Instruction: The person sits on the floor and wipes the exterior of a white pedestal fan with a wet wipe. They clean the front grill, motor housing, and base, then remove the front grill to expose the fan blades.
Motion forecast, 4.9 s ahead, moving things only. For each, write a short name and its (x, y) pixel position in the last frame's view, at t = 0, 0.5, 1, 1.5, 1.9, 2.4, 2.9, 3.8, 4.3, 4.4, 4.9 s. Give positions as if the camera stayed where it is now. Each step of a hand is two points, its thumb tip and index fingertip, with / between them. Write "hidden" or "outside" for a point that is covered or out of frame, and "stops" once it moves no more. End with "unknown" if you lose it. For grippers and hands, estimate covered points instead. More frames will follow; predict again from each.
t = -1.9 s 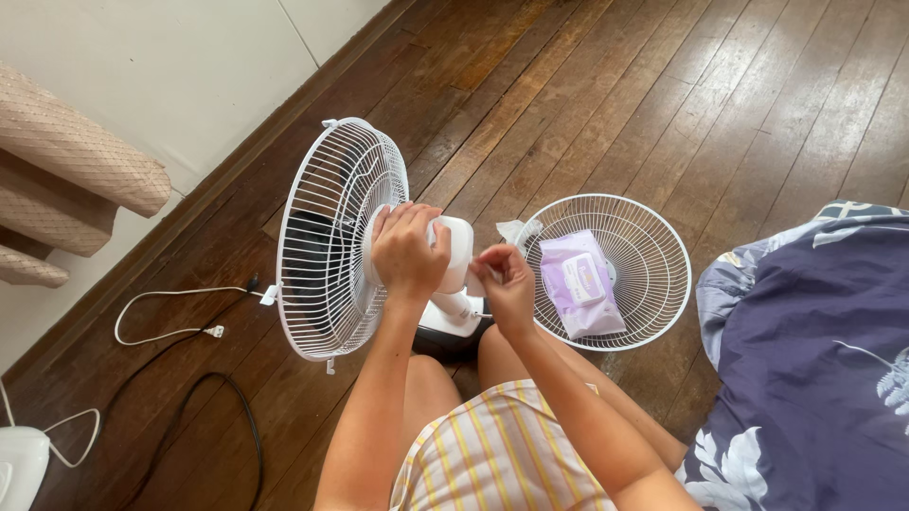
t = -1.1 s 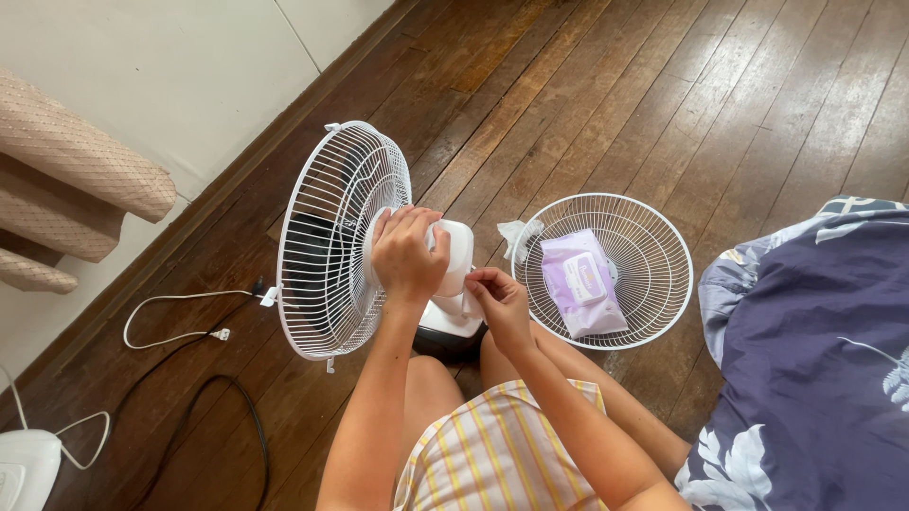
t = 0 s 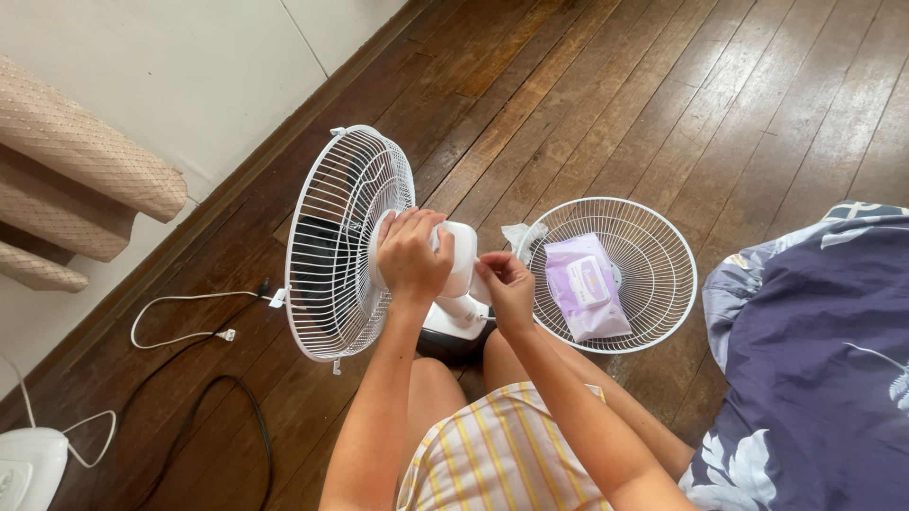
white wet wipe: (480, 288) (480, 290) (455, 249) (458, 222) (444, 226) hidden hidden (491, 264) (471, 275) (471, 275) (520, 231)
left hand: (439, 227)/(441, 217) (439, 230)/(441, 219) (433, 225)/(439, 220) (435, 227)/(440, 219) (428, 222)/(418, 191) (428, 218)/(422, 192) (428, 218)/(417, 187) (473, 274)/(461, 236) (464, 263)/(452, 240) (465, 266)/(457, 246) (473, 284)/(469, 263)
right hand: (479, 263)/(483, 258) (480, 268)/(491, 267) (472, 238)/(457, 216) (483, 230)/(463, 212) (464, 215)/(445, 205) (449, 245)/(435, 216) (454, 275)/(442, 243) (513, 249)/(517, 204) (473, 300)/(480, 277) (482, 282)/(487, 275) (566, 216)/(552, 203)

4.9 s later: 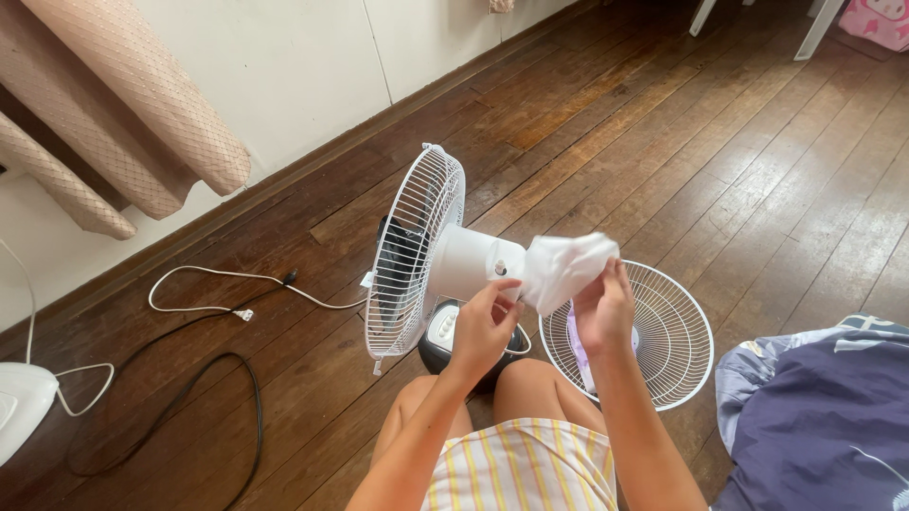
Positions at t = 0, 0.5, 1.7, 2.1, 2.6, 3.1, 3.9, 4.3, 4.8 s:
white fan with black blades and base: (452, 271) (440, 279) stops
white wet wipe: (565, 268) (463, 258) (468, 295) (452, 267) (464, 231) (497, 236) (520, 297) (493, 296) (507, 300)
left hand: (519, 307)/(518, 287) (428, 237)/(426, 218) (446, 222)/(412, 166) stops
right hand: (612, 263)/(601, 248) (471, 243)/(469, 230) (467, 339)/(448, 302) (442, 282)/(463, 232) (468, 232)/(467, 247) (504, 244)/(488, 259) (515, 324)/(501, 289) (493, 318)/(484, 283) (504, 327)/(488, 294)

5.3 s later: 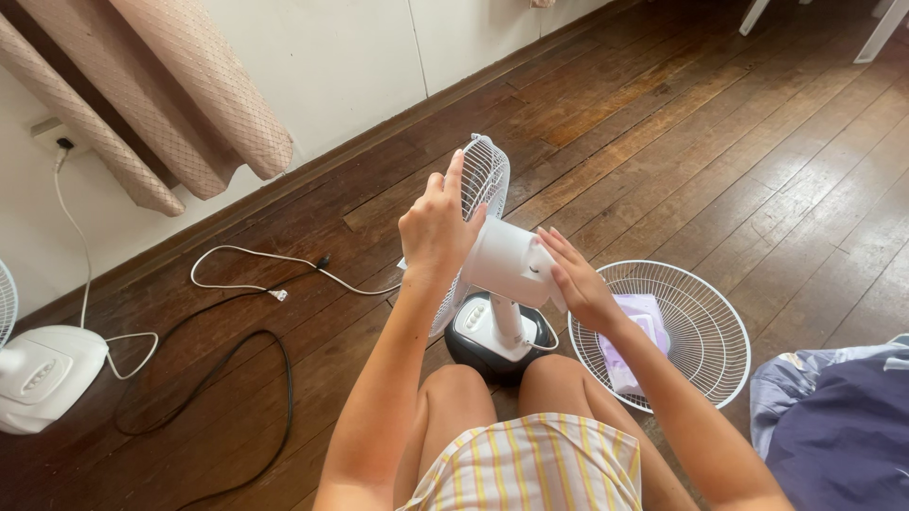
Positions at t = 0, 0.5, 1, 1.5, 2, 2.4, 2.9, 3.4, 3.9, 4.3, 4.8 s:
white wet wipe: (550, 277) (554, 236) (526, 227) (527, 228) (551, 297) (529, 310) (537, 324) (499, 271) (532, 309) (495, 301) (542, 289)
right hand: (551, 267)/(538, 239) (564, 242)/(542, 242) (538, 236)/(523, 224) (539, 223)/(515, 231) (562, 290)/(558, 267) (549, 300)/(531, 279) (548, 325)/(561, 295) (484, 307)/(469, 275) (545, 319)/(513, 298) (492, 303)/(475, 282) (532, 326)/(509, 293)

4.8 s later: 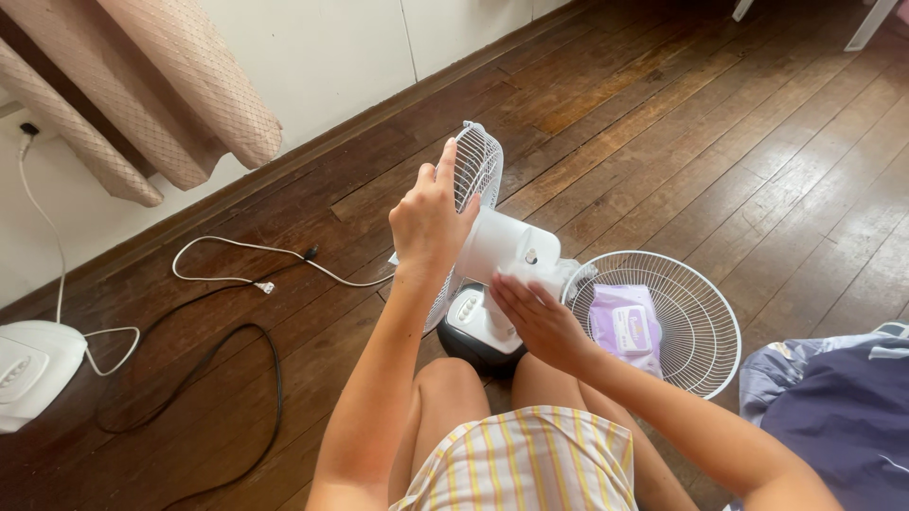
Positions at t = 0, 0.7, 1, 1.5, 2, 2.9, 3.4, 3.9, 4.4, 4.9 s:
white wet wipe: (533, 280) (498, 222) (485, 227) (516, 219) (555, 278) (520, 221) (480, 234) (479, 237) (510, 216) (504, 264)
right hand: (522, 317)/(499, 285) (461, 258)/(489, 211) (474, 230)/(498, 207) (523, 216)/(507, 234) (530, 243)/(519, 221) (528, 217)/(512, 231) (470, 239)/(490, 198) (476, 257)/(489, 204) (516, 216)/(501, 228) (528, 276)/(514, 269)

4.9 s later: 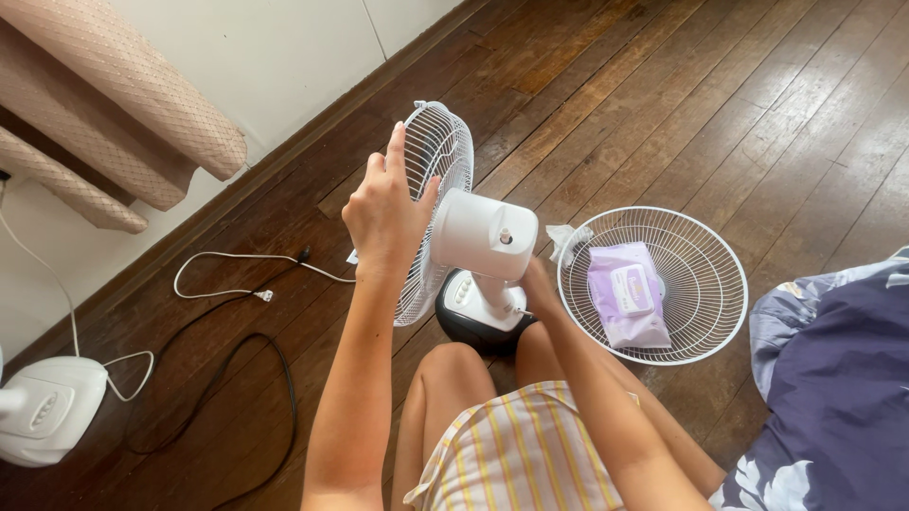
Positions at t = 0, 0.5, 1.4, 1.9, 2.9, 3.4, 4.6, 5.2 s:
white wet wipe: (487, 245) (488, 284) (491, 291) (496, 294) (484, 294) (483, 285) (462, 293) (485, 326)
left hand: (438, 184)/(393, 125) (436, 181)/(390, 123) (436, 184)/(390, 125) (436, 183)/(392, 123) (513, 325)/(508, 307) (500, 273)/(467, 267) (511, 318)/(469, 286) (528, 329)/(489, 308)
right hand: (515, 254)/(501, 248) (483, 294)/(496, 272) (484, 307)/(493, 275) (493, 311)/(492, 281) (500, 311)/(505, 277) (543, 287)/(538, 270) (547, 285)/(529, 277) (547, 285)/(528, 279)

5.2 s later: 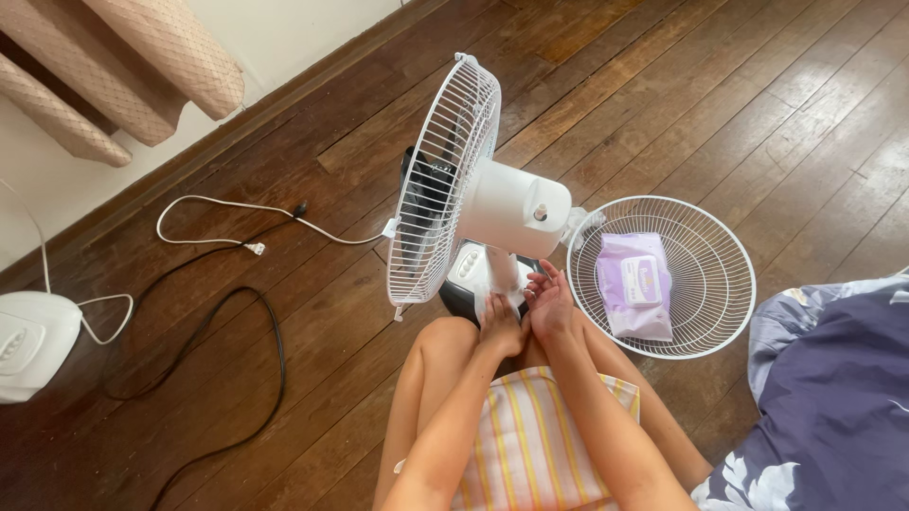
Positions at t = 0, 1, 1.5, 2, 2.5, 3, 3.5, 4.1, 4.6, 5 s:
white wet wipe: (491, 302) (500, 261) (503, 259) (509, 278) (529, 279) (515, 276) (518, 282) (521, 288) (501, 299) (485, 307)
left hand: (537, 310)/(497, 284) (520, 266)/(501, 239) (527, 258)/(495, 239) (526, 273)/(486, 262) (525, 271)/(528, 269) (511, 271)/(485, 248) (513, 275)/(484, 253) (514, 271)/(486, 250) (514, 273)/(487, 251) (487, 283)/(468, 246)
right hand: (562, 268)/(543, 259) (560, 262)/(538, 258) (560, 262)/(540, 258) (564, 265)/(546, 257) (531, 283)/(527, 270) (532, 280)/(515, 266) (511, 257)/(509, 249) (528, 294)/(520, 289) (468, 311)/(458, 288) (494, 329)/(484, 302)

